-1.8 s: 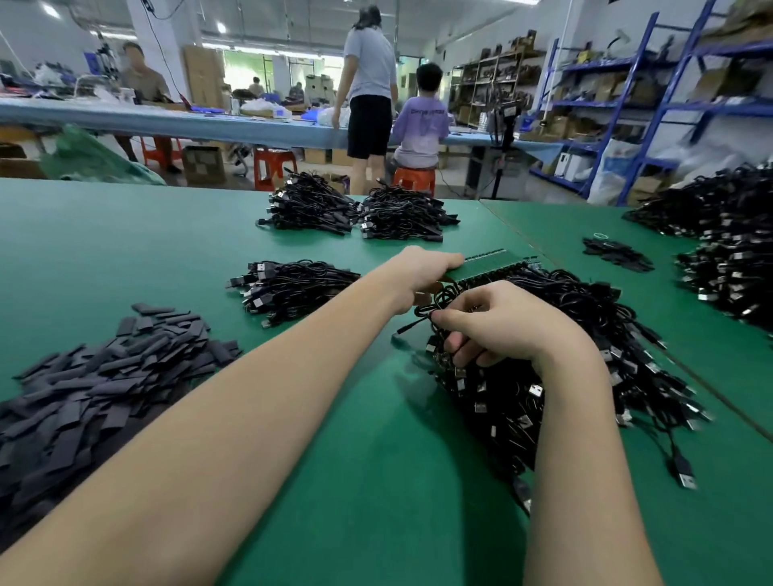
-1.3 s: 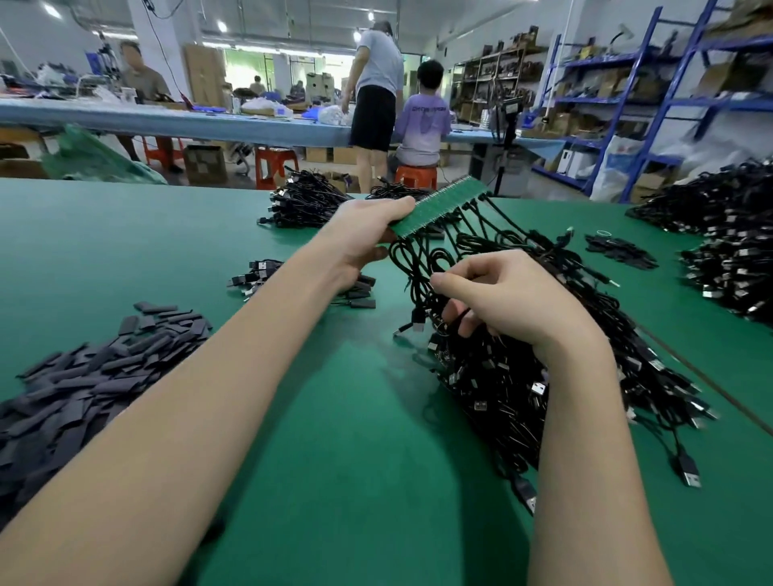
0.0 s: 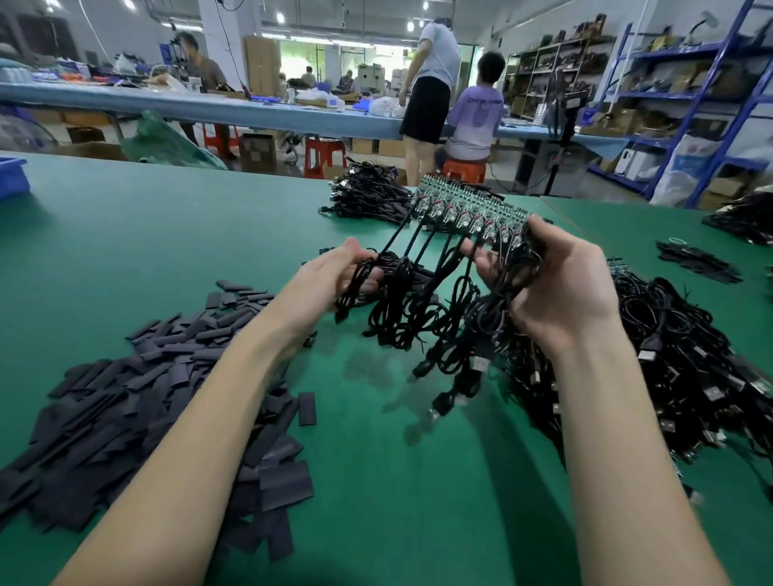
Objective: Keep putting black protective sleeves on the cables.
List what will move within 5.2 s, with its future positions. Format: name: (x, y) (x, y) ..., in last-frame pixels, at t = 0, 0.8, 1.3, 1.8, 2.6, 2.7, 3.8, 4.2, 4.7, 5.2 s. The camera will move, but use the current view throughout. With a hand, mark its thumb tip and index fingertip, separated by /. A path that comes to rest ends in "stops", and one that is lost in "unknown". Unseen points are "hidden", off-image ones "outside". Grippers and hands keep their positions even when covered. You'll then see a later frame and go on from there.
circuit board strip with black USB cables: (447, 290) (393, 398) (388, 410) (380, 410) (362, 417) (361, 416) (368, 438) stops
black USB cable with small circuit board: hidden hidden (438, 385) (439, 378) (455, 348) (454, 351) (448, 361) (443, 351) (443, 348) (441, 338)
left hand: (353, 240)/(379, 258) (390, 273)/(391, 274) (404, 303)/(404, 314) (407, 302)/(408, 311) (389, 298)/(391, 309) (388, 299)/(391, 308) (415, 359)/(425, 339) (431, 342)/(432, 343) (420, 333)/(426, 330) (413, 314)/(415, 308)
right hand: (517, 223)/(508, 224) (414, 304)/(402, 319) (413, 300)/(411, 310) (410, 292)/(401, 305) (479, 244)/(471, 263) (471, 252)/(466, 270) (474, 250)/(469, 265) (487, 254)/(481, 273) (483, 260)/(473, 274) (470, 298)/(470, 315)

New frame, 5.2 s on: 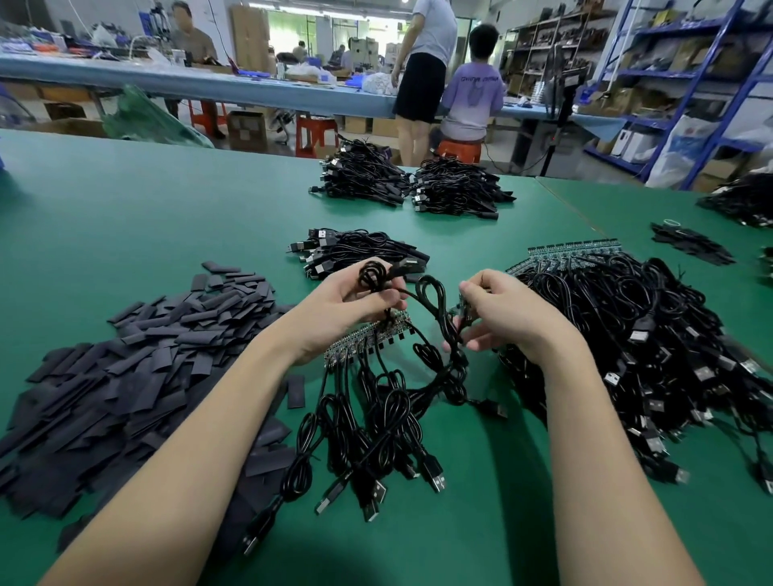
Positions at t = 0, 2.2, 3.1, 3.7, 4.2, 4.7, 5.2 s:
black USB cable with small circuit board: (432, 320) (381, 332) (407, 352) (403, 351) (407, 352) stops
black protective sleeve: hidden (304, 241) (430, 261) (429, 261) (425, 269) stops
left hand: (403, 295)/(406, 290) (365, 290)/(368, 283) (398, 288)/(392, 287) (396, 296)/(389, 285) (407, 291)/(395, 286) (402, 295)/(399, 287) (397, 295)/(404, 285)
right hand: (463, 280)/(462, 297) (298, 256)/(307, 255) (412, 261)/(418, 260) (417, 266)/(420, 256) (411, 270)/(414, 271) stops

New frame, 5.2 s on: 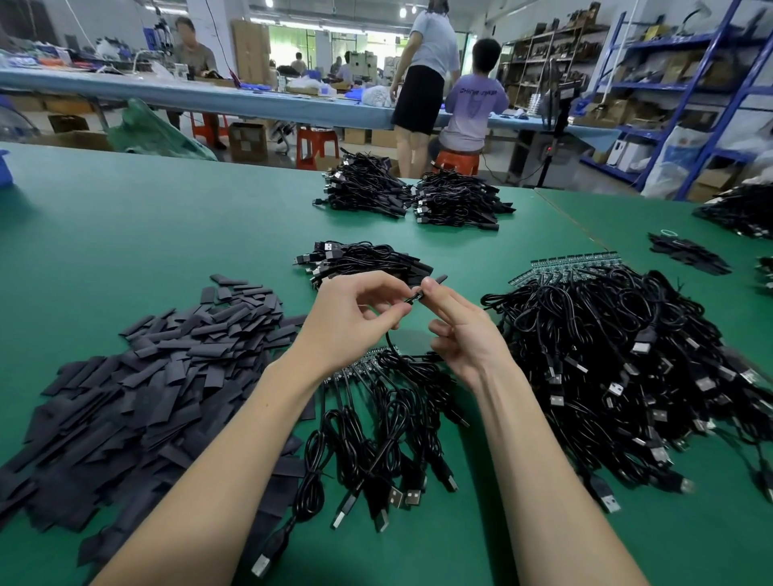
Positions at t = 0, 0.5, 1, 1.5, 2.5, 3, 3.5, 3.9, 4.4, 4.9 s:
black USB cable with small circuit board: (417, 362) (415, 362) (417, 361) (417, 361) (379, 256) hidden hidden hidden hidden hidden
black USB cable with small circuit board: hidden hidden hidden hidden hidden hidden (454, 390) (449, 381) (447, 368) (453, 351)
black protective sleeve: (430, 285) (421, 283) (416, 272) (418, 278) hidden hidden hidden hidden hidden hidden
left hand: (405, 308)/(412, 299) (407, 302)/(396, 289) (403, 298)/(388, 289) (405, 301)/(390, 294) (360, 253)/(370, 237) (361, 280)/(365, 278) (395, 333)/(389, 342) (405, 315)/(403, 329) (396, 303)/(396, 314) (439, 326)/(428, 324)
right hand: (422, 283)/(417, 288) (413, 286)/(408, 284) (411, 274)/(417, 256) (415, 276)/(421, 266) (458, 273)/(454, 273) (428, 289)/(417, 301) (408, 321)/(415, 337) (403, 311)/(406, 332) (425, 289)/(422, 305) (433, 268)/(434, 288)

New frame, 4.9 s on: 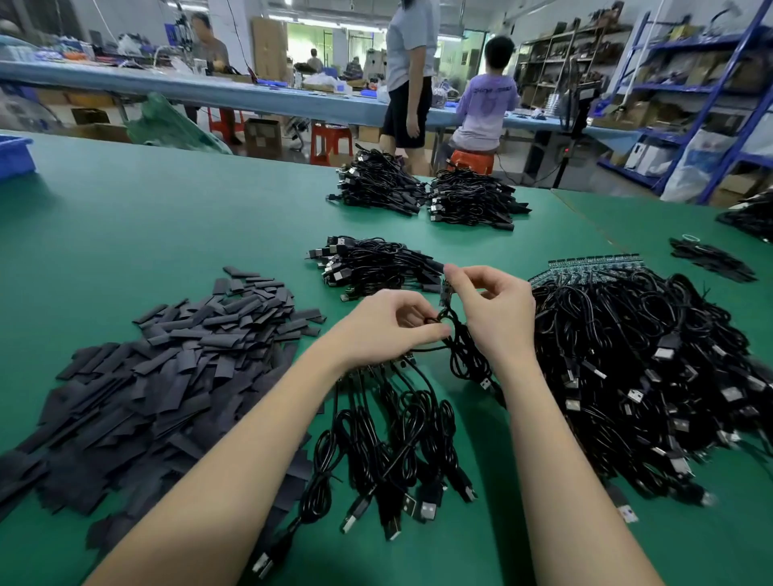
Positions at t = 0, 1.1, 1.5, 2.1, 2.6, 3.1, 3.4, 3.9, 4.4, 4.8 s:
black USB cable with small circuit board: (466, 350) (439, 356) (436, 354) (432, 351) (432, 353) (428, 356) (426, 358) (422, 352) (419, 345) (420, 344)
black protective sleeve: hidden hidden hidden (358, 246) (446, 257) (439, 268) (440, 267) (444, 269) (450, 270) (441, 273)
left hand: (452, 324)/(441, 322) (413, 302)/(414, 299) unknown
right hand: (448, 264)/(448, 285) (417, 238)/(427, 242) (285, 342)/(288, 331) (346, 259)/(349, 251) (432, 256)/(437, 251) (420, 264)/(430, 264) (425, 271)/(434, 265) (430, 266)/(437, 268) (441, 263)/(439, 270) (426, 272)/(431, 275)

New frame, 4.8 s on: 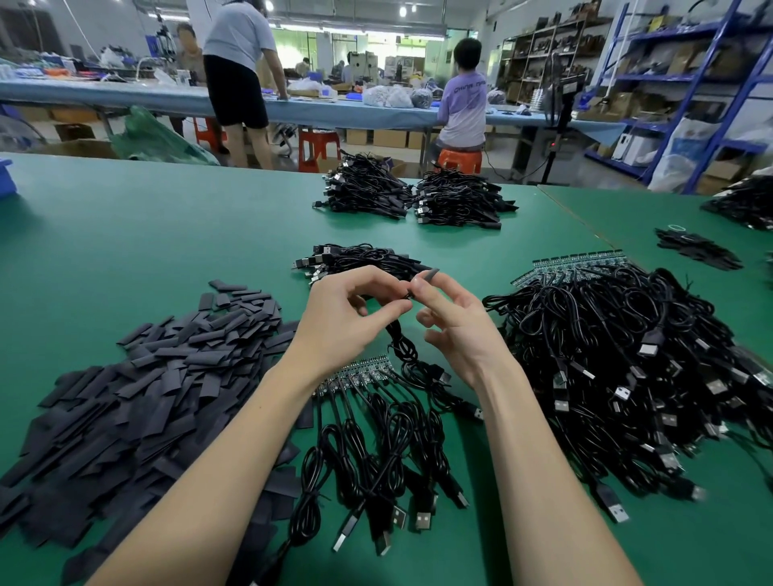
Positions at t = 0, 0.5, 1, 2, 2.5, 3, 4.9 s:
black USB cable with small circuit board: (406, 353) (407, 351) (392, 346) (385, 296) (376, 258) hidden hidden
black protective sleeve: (424, 280) (416, 275) (413, 273) (430, 264) hidden hidden hidden
left hand: (406, 305)/(406, 296) (405, 297)/(398, 295) (404, 293)/(397, 291) (397, 287)/(385, 271) (365, 242)/(368, 235) (376, 344)/(368, 345) unknown
right hand: (408, 279)/(414, 283) (408, 273)/(417, 258) (416, 267)/(419, 253) (436, 266)/(445, 255) (409, 329)/(411, 336) (397, 332)/(396, 336) (277, 317)/(273, 319)

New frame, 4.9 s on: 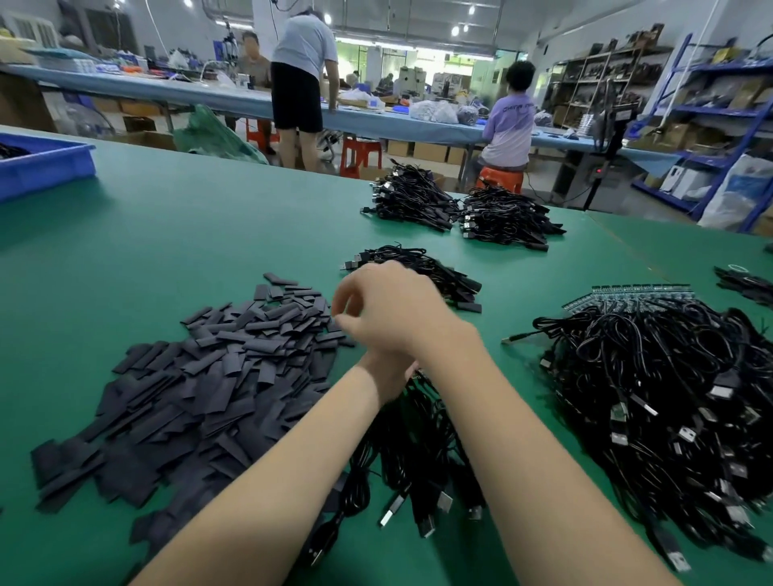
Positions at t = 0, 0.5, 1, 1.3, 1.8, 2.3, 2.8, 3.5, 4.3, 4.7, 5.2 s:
black USB cable with small circuit board: hidden hidden (453, 353) (459, 357) (459, 363) (446, 361) (440, 345) (440, 345) (456, 317) (446, 297) (437, 294)
black protective sleeve: hidden hidden (461, 270) (482, 286) (500, 281) (496, 296) (500, 299) (488, 294) (499, 292) (475, 306) (476, 299)
right hand: (338, 314)/(333, 316) (332, 324)/(325, 319) (450, 277)/(462, 278) (472, 293)/(480, 284) (490, 285)/(480, 277) (485, 299)/(482, 286) (490, 300)/(486, 289) (476, 293)/(484, 277) (488, 288)/(501, 283) (504, 304)/(507, 305) (450, 330)/(449, 334)

